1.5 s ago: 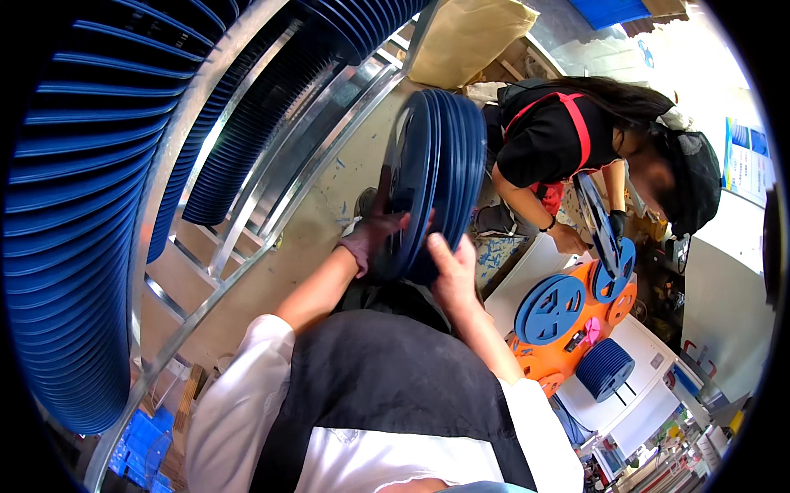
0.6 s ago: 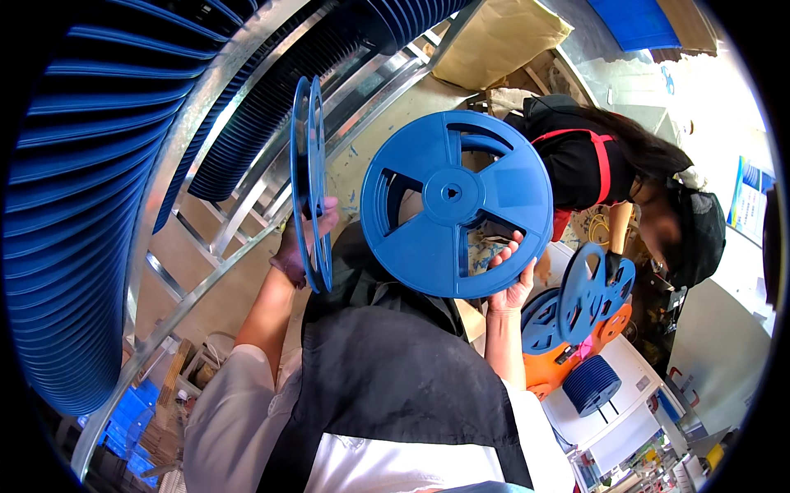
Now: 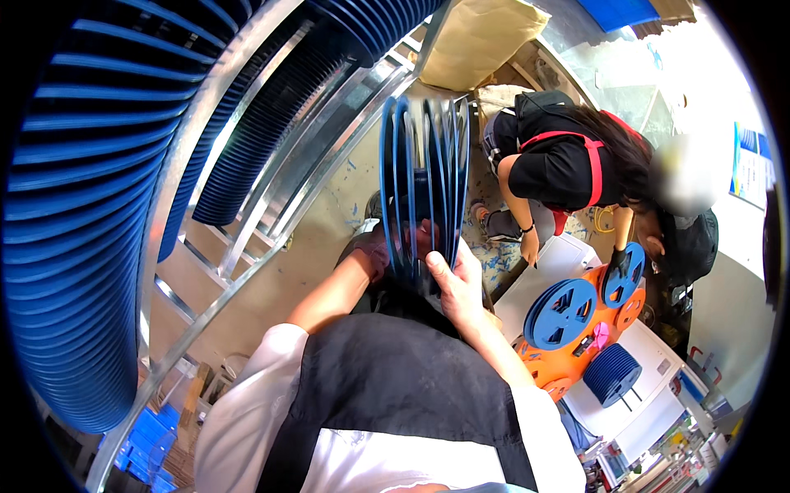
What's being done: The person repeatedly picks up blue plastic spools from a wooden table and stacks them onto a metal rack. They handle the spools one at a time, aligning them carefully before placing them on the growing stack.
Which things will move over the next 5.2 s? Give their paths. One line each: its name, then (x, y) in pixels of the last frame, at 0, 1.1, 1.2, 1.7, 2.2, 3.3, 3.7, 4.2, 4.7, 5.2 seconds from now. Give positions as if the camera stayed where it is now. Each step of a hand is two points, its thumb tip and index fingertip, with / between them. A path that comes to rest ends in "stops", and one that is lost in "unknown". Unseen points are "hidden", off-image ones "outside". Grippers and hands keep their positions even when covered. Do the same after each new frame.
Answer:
stack of blue plastic spools: (405, 191) (406, 199) (393, 201) (362, 208) (342, 202) (397, 169) (383, 173) (417, 190) (437, 208) (383, 193)
blue plastic spool: (457, 191) (489, 231) (486, 226) (482, 215) (483, 206) (441, 165) (456, 179) (490, 242) (498, 236) (486, 235)
left hand: (412, 215)/(433, 220) (365, 209)/(403, 212) (348, 212)/(389, 216) (324, 230)/(370, 226) (342, 222)/(363, 216) (435, 217)/(442, 206) (402, 205)/(427, 200) (373, 207)/(415, 205) (368, 206)/(418, 196) (355, 195)/(365, 185)
right hand: (430, 251)/(431, 223) (521, 264)/(506, 259) (527, 262)/(509, 256) (543, 256)/(519, 247) (551, 258)/(527, 247) (409, 258)/(422, 229) (422, 264)/(439, 231) (520, 262)/(498, 256) (520, 250)/(500, 247) (505, 243)/(487, 243)

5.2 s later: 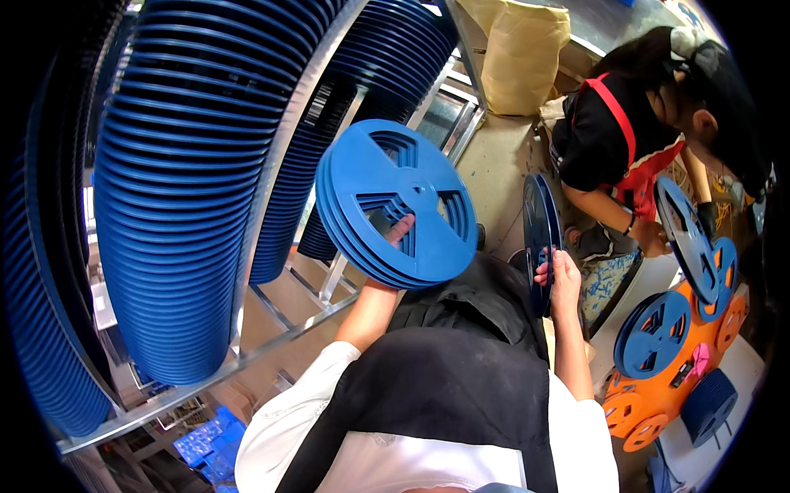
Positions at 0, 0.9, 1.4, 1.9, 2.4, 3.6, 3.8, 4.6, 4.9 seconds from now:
stack of blue plastic spools: (400, 202) (371, 117) (377, 109) (373, 101) (366, 96) stops
blue plastic spool: (541, 244) (504, 216) (507, 210) (502, 204) (504, 206) (478, 202) (482, 202) (476, 196) (471, 190)
left hand: (404, 215)/(417, 208) (371, 126)/(373, 127) (382, 119)/(382, 122) (365, 106)/(378, 105) (356, 92)/(370, 95) (375, 222)/(365, 202) (430, 231)/(408, 198) (447, 202)/(497, 211) (443, 196)/(494, 203)
right hand: (559, 248)/(545, 253) (511, 244)/(503, 248) (514, 238)/(504, 242) (510, 234)/(500, 237) (512, 237)/(506, 237) (563, 235)/(537, 228) (566, 234)/(535, 226) (535, 282)/(556, 259) (536, 279)/(547, 260)

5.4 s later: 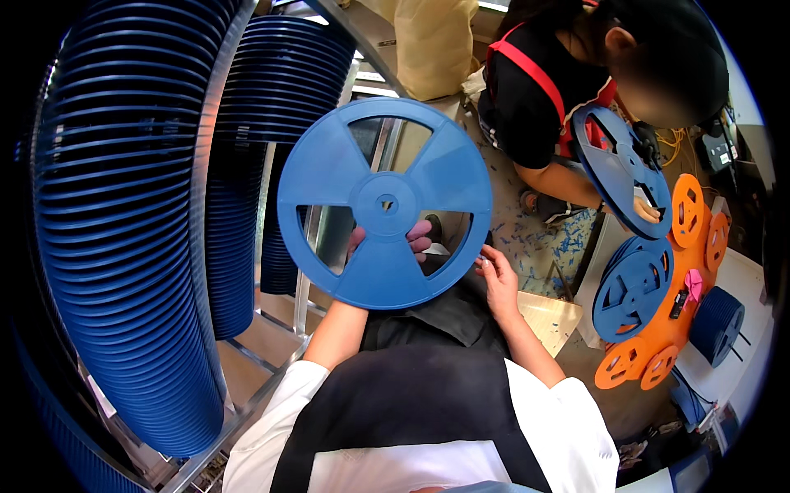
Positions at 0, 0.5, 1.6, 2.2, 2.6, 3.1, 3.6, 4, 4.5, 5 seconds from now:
blue plastic spool: (386, 203) (312, 247) (270, 160) hidden hidden hidden hidden hidden hidden hidden
blue plastic spool: hidden hidden hidden hidden hidden hidden (638, 276) (632, 274) (628, 274) (627, 295)
left hand: (354, 227)/(409, 210) (310, 255)/(339, 237) (281, 159)/(275, 140) (286, 153)/(294, 155) (392, 218)/(380, 224) (406, 228)/(392, 235) (413, 230)/(394, 236) (406, 234)/(386, 241) (406, 238)/(385, 242) (422, 234)/(403, 236)
right hand: (484, 260)/(482, 246) (475, 255)/(471, 245) (459, 255)/(456, 248) (467, 269)/(467, 263) (565, 297)/(581, 298) (580, 262)/(599, 265) (616, 247)/(632, 253) (601, 250)/(618, 255) (596, 253)/(607, 256) (604, 301)/(615, 300)

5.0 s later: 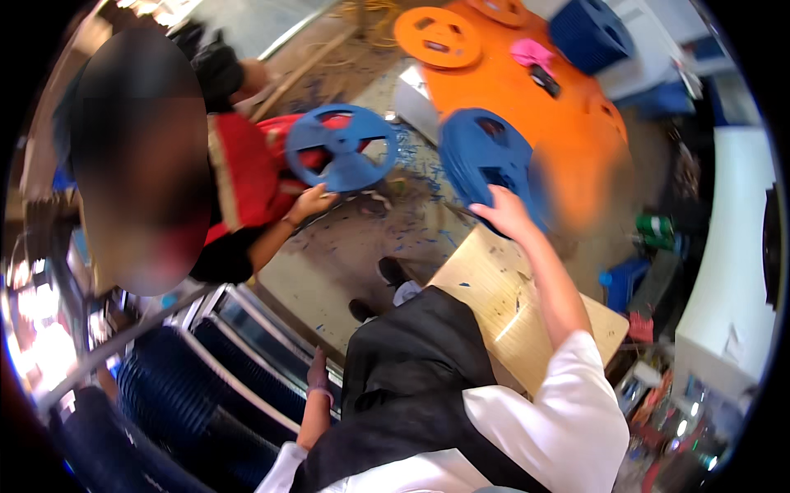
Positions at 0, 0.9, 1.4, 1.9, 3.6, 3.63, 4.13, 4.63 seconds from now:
stack of blue plastic spools: (494, 166) (316, 385) (250, 419) (243, 414) (264, 448) (264, 446) (260, 453) (261, 452)
blue plastic spool: (488, 173) (335, 378) (261, 395) (243, 397) (340, 345) (340, 340) (329, 323) (303, 343)
left hand: (321, 346)/(322, 354) (302, 394)/(310, 388) (306, 414)/(310, 404) (294, 448)/(289, 437) (276, 462)/(281, 429) (275, 460)/(280, 427) (279, 458)/(278, 427) (289, 453)/(276, 430)
right hand: (476, 209)/(486, 189) (318, 379)/(321, 370) (271, 405)/(265, 392) (265, 362)/(245, 355) (327, 342)/(331, 336) (331, 339)/(335, 335) (412, 300)/(387, 297) (384, 312)/(356, 310)

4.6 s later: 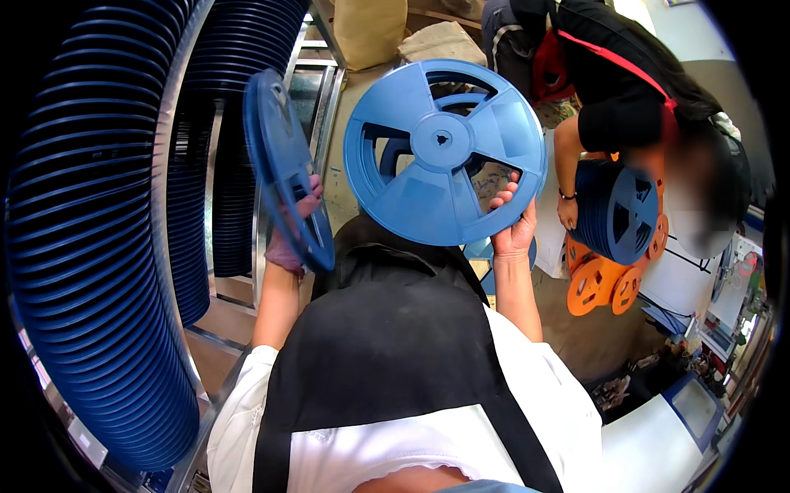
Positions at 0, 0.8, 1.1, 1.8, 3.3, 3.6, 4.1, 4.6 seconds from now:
stack of blue plastic spools: (288, 170) (312, 172) (300, 178) (285, 187) (298, 189) (295, 183) (297, 179) (271, 177)
blue plastic spool: (444, 148) (471, 182) (467, 165) (459, 152) (450, 160) (465, 180) (449, 165) (408, 143)
left hand: (314, 199)/(312, 174) (312, 194)/(371, 183) (302, 195)/(358, 179) (315, 206)/(323, 190) (317, 206)/(359, 185) (300, 201)/(347, 173) (295, 196)/(328, 170) (284, 186)/(283, 179)
right hand: (532, 190)/(514, 173) (482, 183)/(471, 181) (520, 188)/(501, 174) (549, 198)/(525, 174) (471, 177)/(459, 177) (494, 174)/(475, 184) (468, 156)/(455, 165) (430, 157)/(426, 169)

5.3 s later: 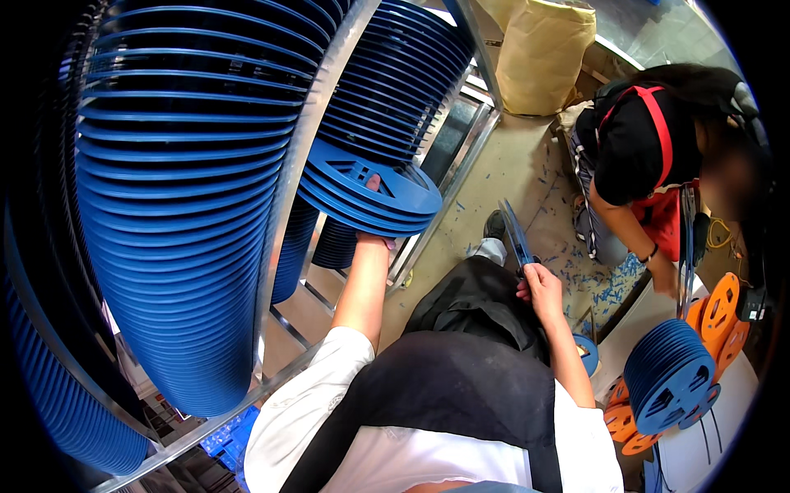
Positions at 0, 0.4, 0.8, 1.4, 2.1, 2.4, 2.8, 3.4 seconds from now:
stack of blue plastic spools: (369, 187) (363, 154) (363, 158) (352, 183) stops
blue plastic spool: (517, 237) (512, 234) (515, 227) (493, 209) (470, 265) (472, 271) (464, 276) (371, 241)
left hand: (376, 177)/(375, 170) (354, 141)/(363, 139) (348, 156)/(362, 153) (362, 248)/(369, 234) (470, 274)/(501, 262) (447, 303)/(499, 281) (436, 300)/(488, 277) (377, 252)/(401, 235)
right hand: (526, 265)/(520, 271) (529, 261)/(522, 265) (573, 261)/(545, 257) (593, 246)/(570, 246) (489, 351)/(481, 311) (555, 325)/(573, 292) (559, 316)/(576, 278) (520, 300)/(523, 279)

